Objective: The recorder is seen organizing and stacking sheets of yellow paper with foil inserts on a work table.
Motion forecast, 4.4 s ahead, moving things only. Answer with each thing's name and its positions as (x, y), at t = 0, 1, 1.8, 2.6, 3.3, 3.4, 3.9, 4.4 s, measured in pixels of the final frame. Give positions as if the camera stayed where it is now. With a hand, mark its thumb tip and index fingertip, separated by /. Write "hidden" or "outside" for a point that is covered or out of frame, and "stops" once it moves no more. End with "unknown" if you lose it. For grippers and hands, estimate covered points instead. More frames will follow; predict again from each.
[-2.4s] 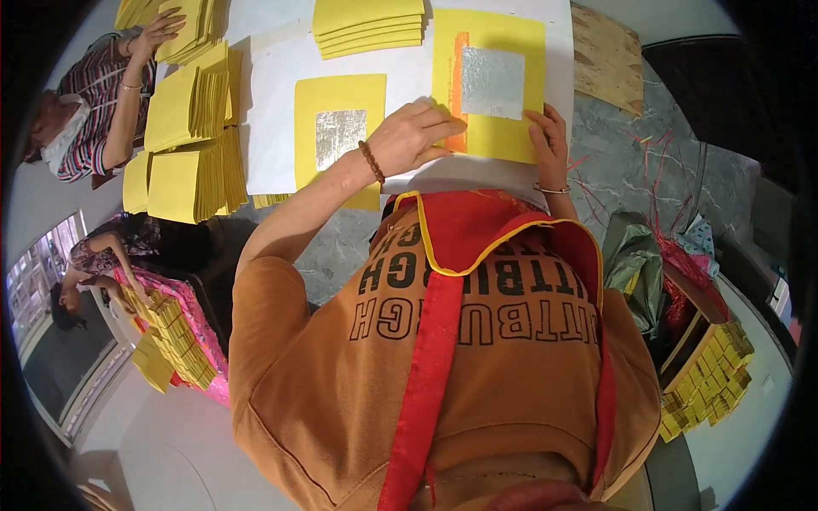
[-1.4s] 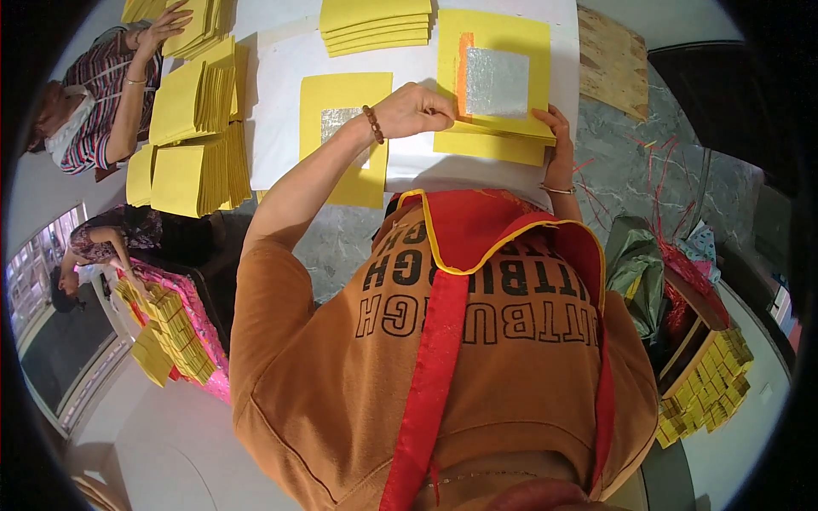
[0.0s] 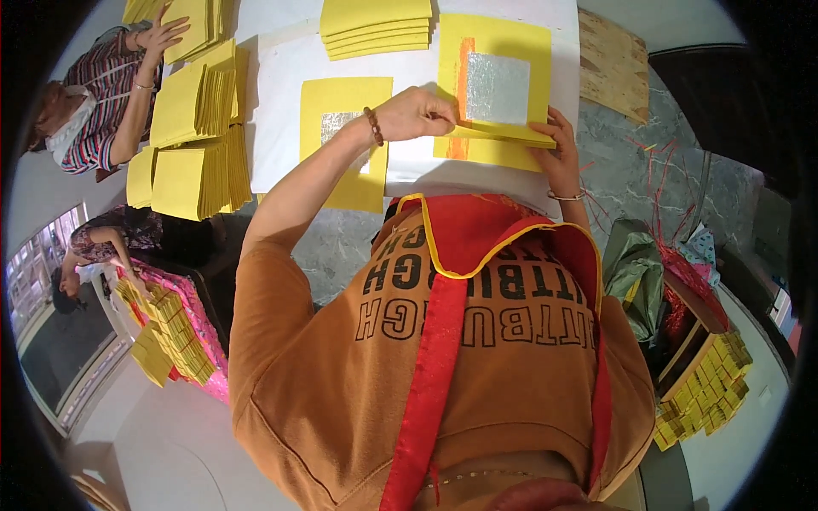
yellow foil paper sheaf: (496, 87) (504, 108) (494, 103) (494, 102) (375, 6) stops
left hand: (449, 132)/(450, 130) (451, 120)/(446, 117) (483, 159)/(494, 117) (479, 126)/(500, 101) (367, 38)/(380, 11) (369, 42)/(381, 10) (389, 58)/(394, 15) (447, 156)/(462, 132)
right hand: (528, 147)/(531, 123) (530, 143)/(535, 125) (529, 124)/(540, 103) (546, 134)/(552, 119) (549, 132)/(545, 121) (550, 130)/(546, 121) (554, 133)/(552, 119) (535, 134)/(531, 117)

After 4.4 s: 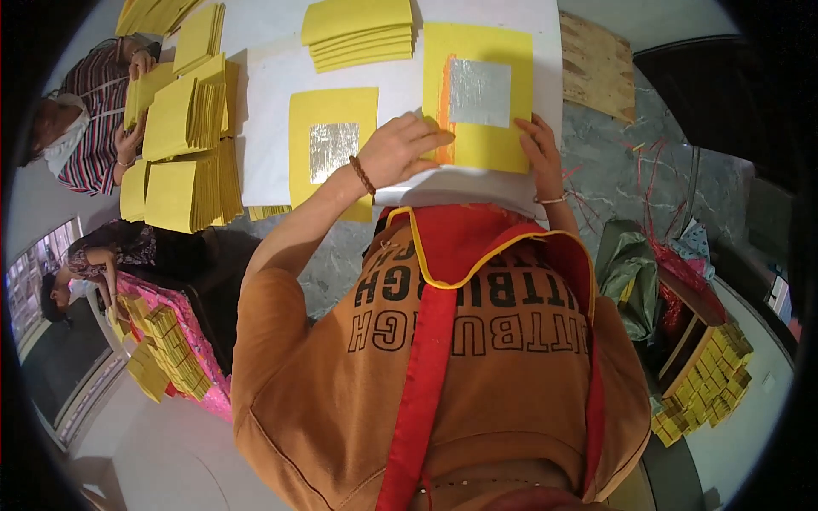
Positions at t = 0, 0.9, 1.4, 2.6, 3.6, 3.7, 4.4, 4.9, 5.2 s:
yellow foil paper sheaf: (478, 97) (478, 91) (476, 90) (479, 112) (471, 102) (471, 101) (471, 102) (472, 86) outside
left hand: (434, 162)/(447, 138) (432, 131)/(436, 132) (434, 128)/(437, 132) (431, 121)/(421, 132) (453, 146)/(461, 107) (467, 157)/(479, 118) (461, 160)/(473, 126) (458, 113)/(478, 89) (341, 19)/outside
right hand: (520, 136)/(517, 120) (544, 124)/(519, 117) (535, 135)/(523, 116) (514, 138)/(524, 114) (512, 122)/(519, 107) (512, 122)/(519, 107) (517, 130)/(525, 113) (550, 133)/(545, 117) (532, 130)/(535, 116)

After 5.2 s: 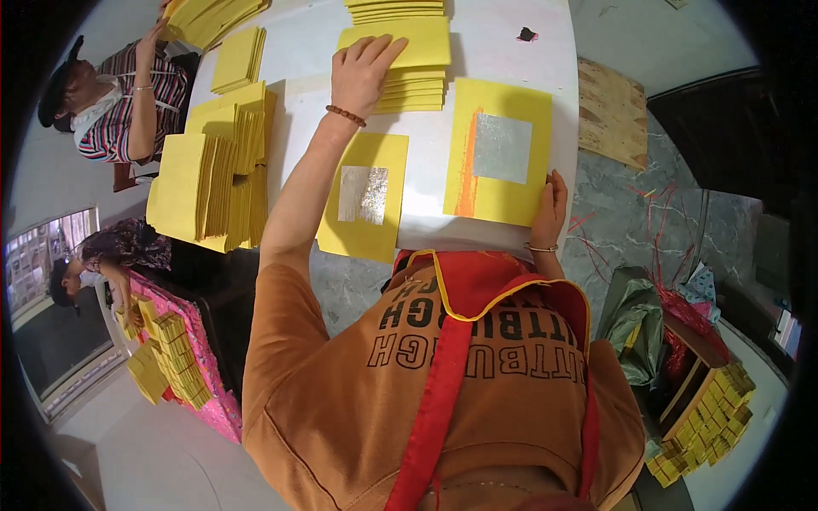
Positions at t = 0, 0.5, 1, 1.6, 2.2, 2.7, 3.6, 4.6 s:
yellow foil paper sheaf: (394, 45) (396, 62) (393, 71) stops
yellow foil paper sheaf: (498, 149) (498, 149) (498, 149) (498, 149) (499, 149) (499, 146) (500, 182) (499, 157)
left hand: (381, 67)/(403, 39) (389, 103)/(405, 66) (410, 115)/(425, 81) (461, 212)/(464, 200) (458, 191)/(458, 191) (457, 188)/(458, 188) (448, 200)/(457, 192) (476, 177)/(479, 141)
right hand: (548, 186)/(552, 171) (547, 185)/(547, 172) (527, 189)/(536, 173) (528, 187)/(536, 171) (550, 176)/(538, 168) (551, 196)/(543, 173) (524, 220)/(523, 203) (534, 176)/(547, 160)

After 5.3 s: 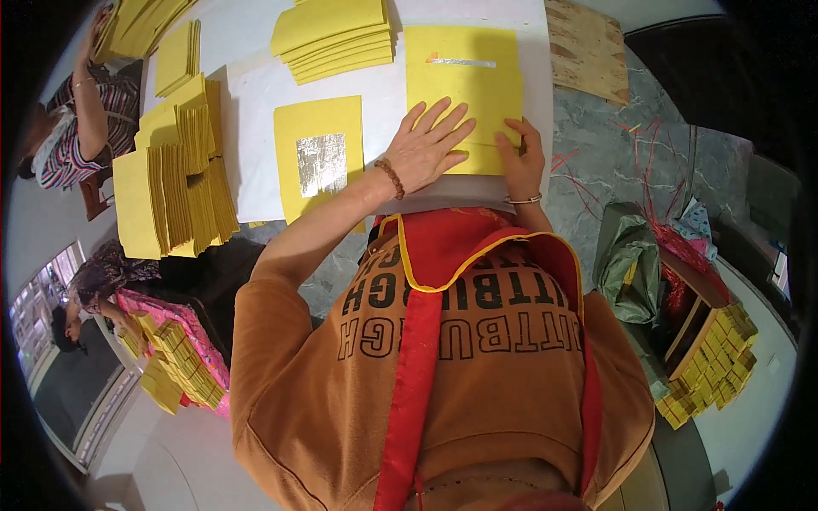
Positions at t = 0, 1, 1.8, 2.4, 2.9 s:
yellow foil paper sheaf: (464, 106) (333, 16) (347, 20) (346, 24) (366, 39)
stack of folded yellow paper: (334, 42) (334, 42) (345, 36) (342, 34) (348, 15)
left hand: (462, 158)/(472, 122) (324, 40)/(336, 14) (328, 31)/(294, 42) (320, 28)/(321, 32) (341, 41)/(289, 5)
right hand: (500, 134)/(510, 119) (533, 129)/(527, 116) (377, 37)/(384, 7) (382, 34)/outside (387, 27)/outside

